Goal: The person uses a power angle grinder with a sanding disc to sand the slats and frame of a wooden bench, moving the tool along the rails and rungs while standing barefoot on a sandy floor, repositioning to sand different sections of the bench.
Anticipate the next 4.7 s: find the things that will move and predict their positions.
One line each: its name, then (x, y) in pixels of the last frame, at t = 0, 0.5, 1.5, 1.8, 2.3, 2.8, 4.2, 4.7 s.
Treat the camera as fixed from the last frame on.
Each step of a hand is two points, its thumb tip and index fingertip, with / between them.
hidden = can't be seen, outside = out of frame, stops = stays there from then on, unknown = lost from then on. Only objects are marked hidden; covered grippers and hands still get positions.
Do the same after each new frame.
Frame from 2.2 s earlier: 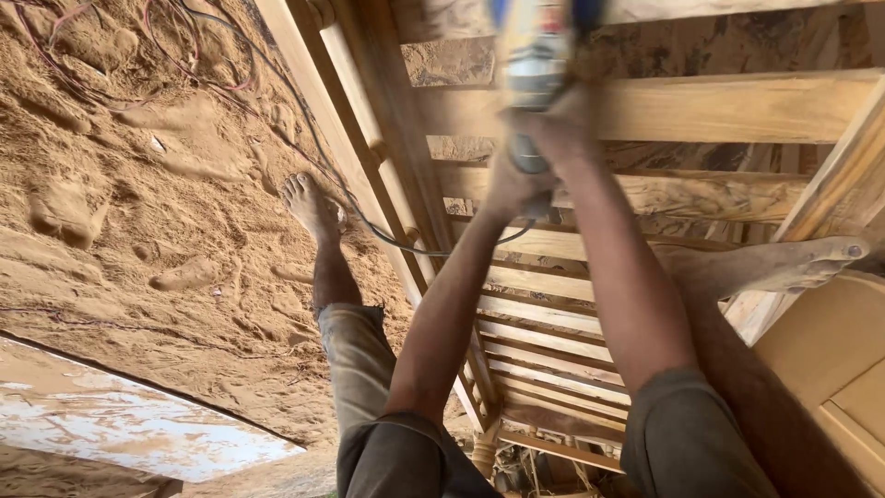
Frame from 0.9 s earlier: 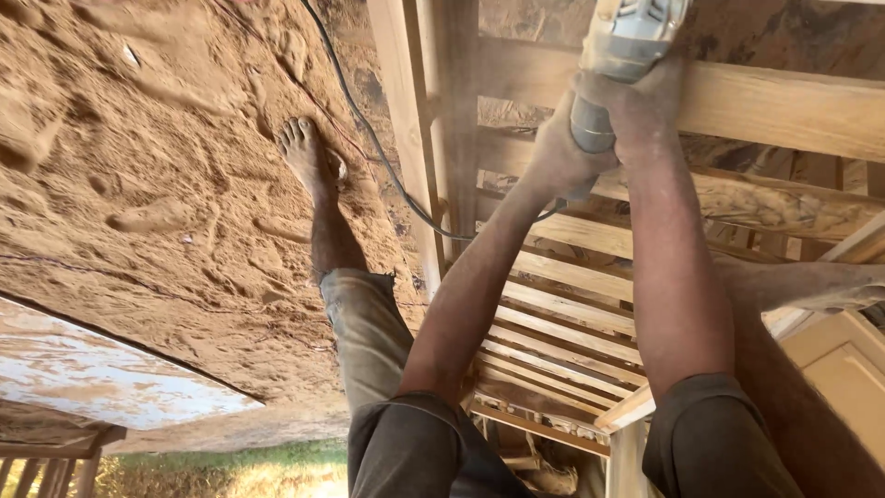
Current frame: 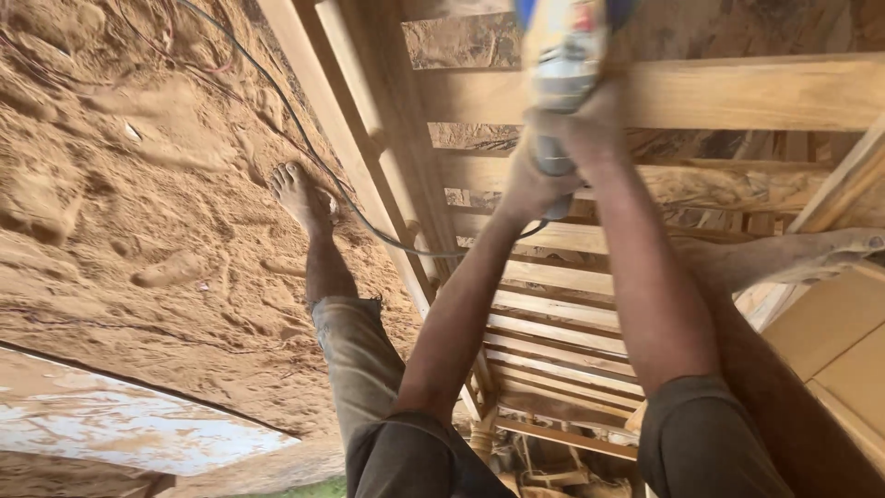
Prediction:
angle grinder with blue sanding disc: (564, 76) (749, 72) (760, 61) (691, 73) (754, 41) (642, 56) (722, 35) (572, 50)
left hand: (581, 176)/(560, 127) (686, 186)/(660, 120) (677, 190)/(666, 122) (629, 195)/(617, 136) (670, 166)/(667, 95) (605, 180)/(602, 129) (654, 158)/(647, 89) (571, 166)/(568, 137)
right hand: (535, 115)/(549, 78) (682, 104)/(723, 61) (709, 97)/(740, 52) (643, 109)/(674, 64) (698, 57)/(742, 5) (606, 90)/(635, 48) (680, 47)/outside (547, 90)/(580, 34)

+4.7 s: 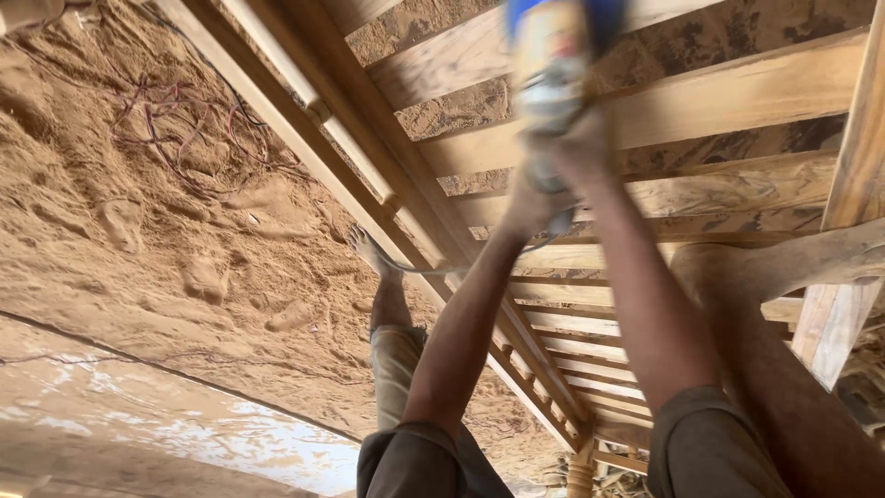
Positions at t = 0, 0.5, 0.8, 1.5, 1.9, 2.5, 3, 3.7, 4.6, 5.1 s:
angle grinder with blue sanding disc: (550, 91) (605, 93) (466, 123) (550, 200) (508, 169) (526, 183) (531, 163) (623, 153) (680, 167) (595, 209)
left hand: (579, 190)/(575, 163) (611, 200)/(595, 158) (526, 192)/(508, 157) (572, 291)/(547, 241) (554, 250)/(528, 211) (570, 262)/(543, 218) (569, 251)/(546, 213) (623, 254)/(594, 208) (650, 275)/(623, 220) (591, 294)/(570, 253)
right hand: (527, 133)/(552, 78) (561, 135)/(587, 87) (459, 164)/(469, 120) (521, 244)/(536, 209) (486, 214)/(500, 180) (511, 226)/(528, 186) (509, 210)/(528, 170) (577, 205)/(602, 162) (624, 217)/(658, 173) (560, 245)/(576, 209)

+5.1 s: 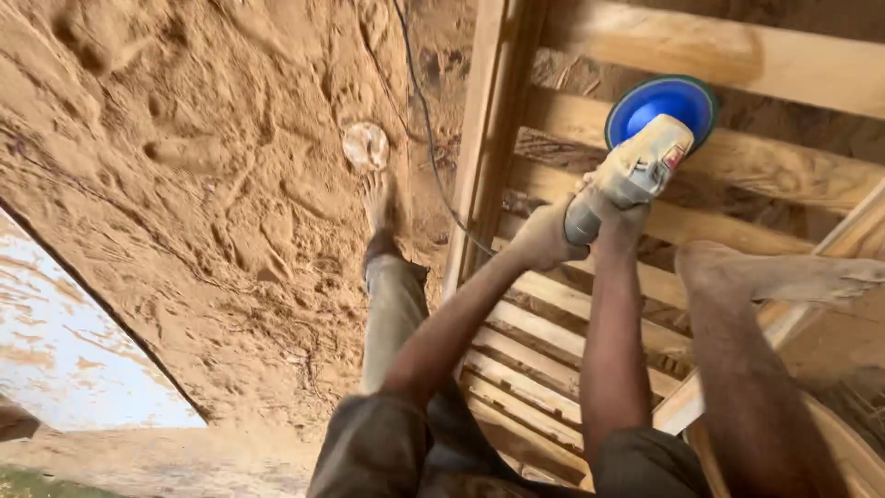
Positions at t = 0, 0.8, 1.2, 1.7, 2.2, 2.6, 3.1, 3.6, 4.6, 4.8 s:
angle grinder with blue sanding disc: (636, 169) (600, 58) (595, 100) (617, 96) (697, 128) (622, 95) (658, 102) (618, 118) (587, 106) (621, 112)
left hand: (585, 248)/(577, 209) (607, 151)/(590, 120) (605, 193)/(589, 159) (613, 196)/(599, 158) (656, 226)/(644, 186) (621, 185)/(602, 148) (643, 194)/(621, 153) (624, 209)/(605, 163) (611, 182)/(592, 142) (639, 195)/(620, 155)
right hand: (592, 186)/(615, 164) (572, 84)/(581, 64) (565, 134)/(586, 109) (586, 134)/(611, 113) (642, 155)/(673, 127) (592, 124)/(612, 103) (621, 128)/(645, 106) (586, 151)/(609, 125) (563, 129)/(578, 107) (595, 139)/(610, 116)

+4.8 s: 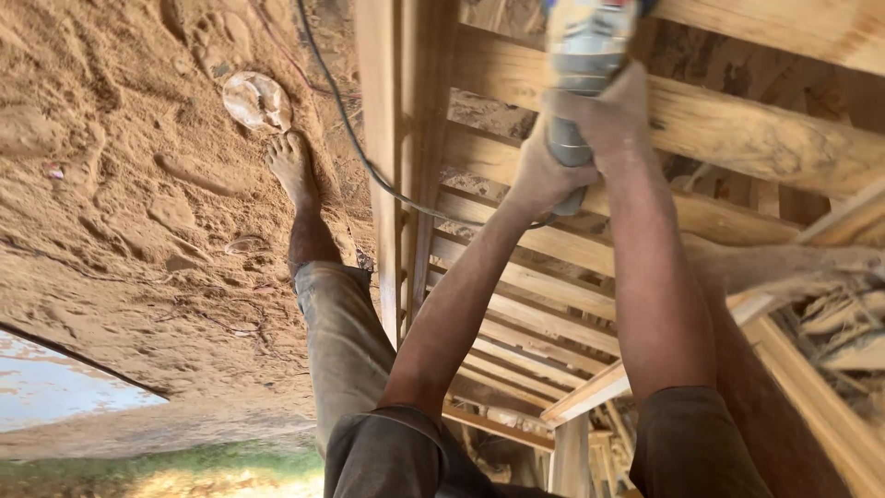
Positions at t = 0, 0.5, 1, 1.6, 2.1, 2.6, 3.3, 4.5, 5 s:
angle grinder with blue sanding disc: (586, 58) (741, 93) (676, 78) (810, 90) (740, 127) (735, 85) (717, 101) (579, 74) (658, 79)
left hand: (607, 171)/(584, 114) (665, 209)/(650, 148) (628, 197)/(619, 137) (692, 198)/(700, 130) (636, 220)/(645, 152) (640, 187)/(657, 114) (622, 194)/(630, 132) (530, 182)/(533, 132) (586, 181)/(584, 133)
right hand: (553, 100)/(572, 63) (675, 127)/(724, 87) (623, 118)/(642, 86) (766, 102)/(789, 74) (698, 135)/(733, 107) (688, 92)/(717, 63) (655, 109)/(694, 79) (541, 99)/(579, 63) (620, 95)/(661, 70)

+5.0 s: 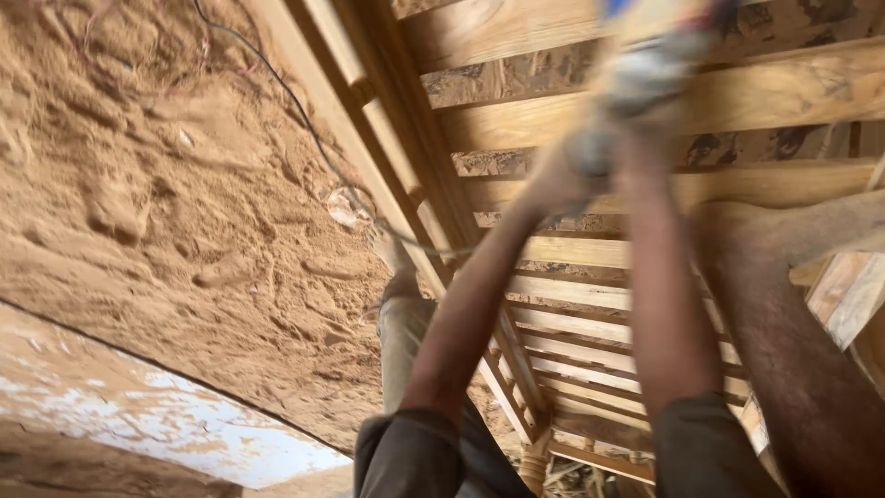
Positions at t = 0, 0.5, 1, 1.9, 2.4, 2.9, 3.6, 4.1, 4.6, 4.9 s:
angle grinder with blue sanding disc: (644, 72) (615, 67) (560, 78) (557, 63) (502, 101) (752, 52) (772, 48) (591, 55) (493, 91) (515, 108)
left hand: (614, 187)/(602, 142) (618, 180)/(600, 139) (591, 179)/(574, 145) (585, 168)/(567, 132) (559, 186)/(539, 146) (731, 187)/(694, 126) (749, 174)/(712, 107) (620, 163)/(591, 116) (548, 167)/(521, 124) (576, 190)/(549, 148)
right hand: (601, 103)/(643, 63) (575, 106)/(603, 59) (539, 120)/(556, 88) (532, 101)/(551, 64) (487, 147)/(500, 104) (687, 104)/(721, 55) (719, 91)/(766, 35) (554, 99)/(577, 53) (472, 126)/(484, 89) (497, 154)/(509, 113)

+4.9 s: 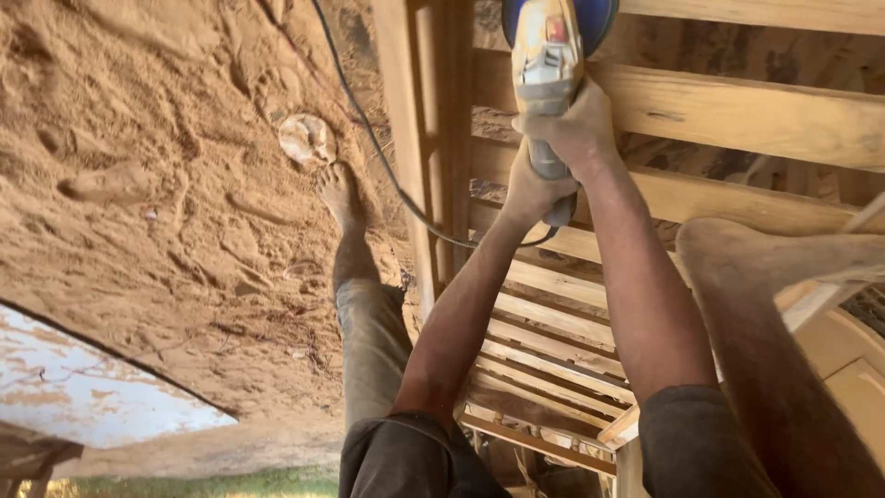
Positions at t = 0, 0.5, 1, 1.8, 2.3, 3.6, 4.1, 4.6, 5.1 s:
angle grinder with blue sanding disc: (548, 75) (809, 102) (675, 134) (333, 407) (419, 433) outside (661, 429) (583, 117) (551, 81)
left hand: (582, 178)/(561, 128) (736, 217)/(721, 152) (622, 248)/(613, 164) (331, 467)/(315, 416) (363, 484)/(365, 448) outside outside/(581, 424) (597, 230)/(569, 179) (584, 174)/(561, 134)
right hand: (523, 119)/(542, 78) (750, 126)/(775, 98) (618, 179)/(647, 141) (280, 481)/(297, 416) (374, 452)/(396, 420) outside (598, 432)/(639, 399) (554, 163)/(567, 134) (520, 114)/(531, 89)

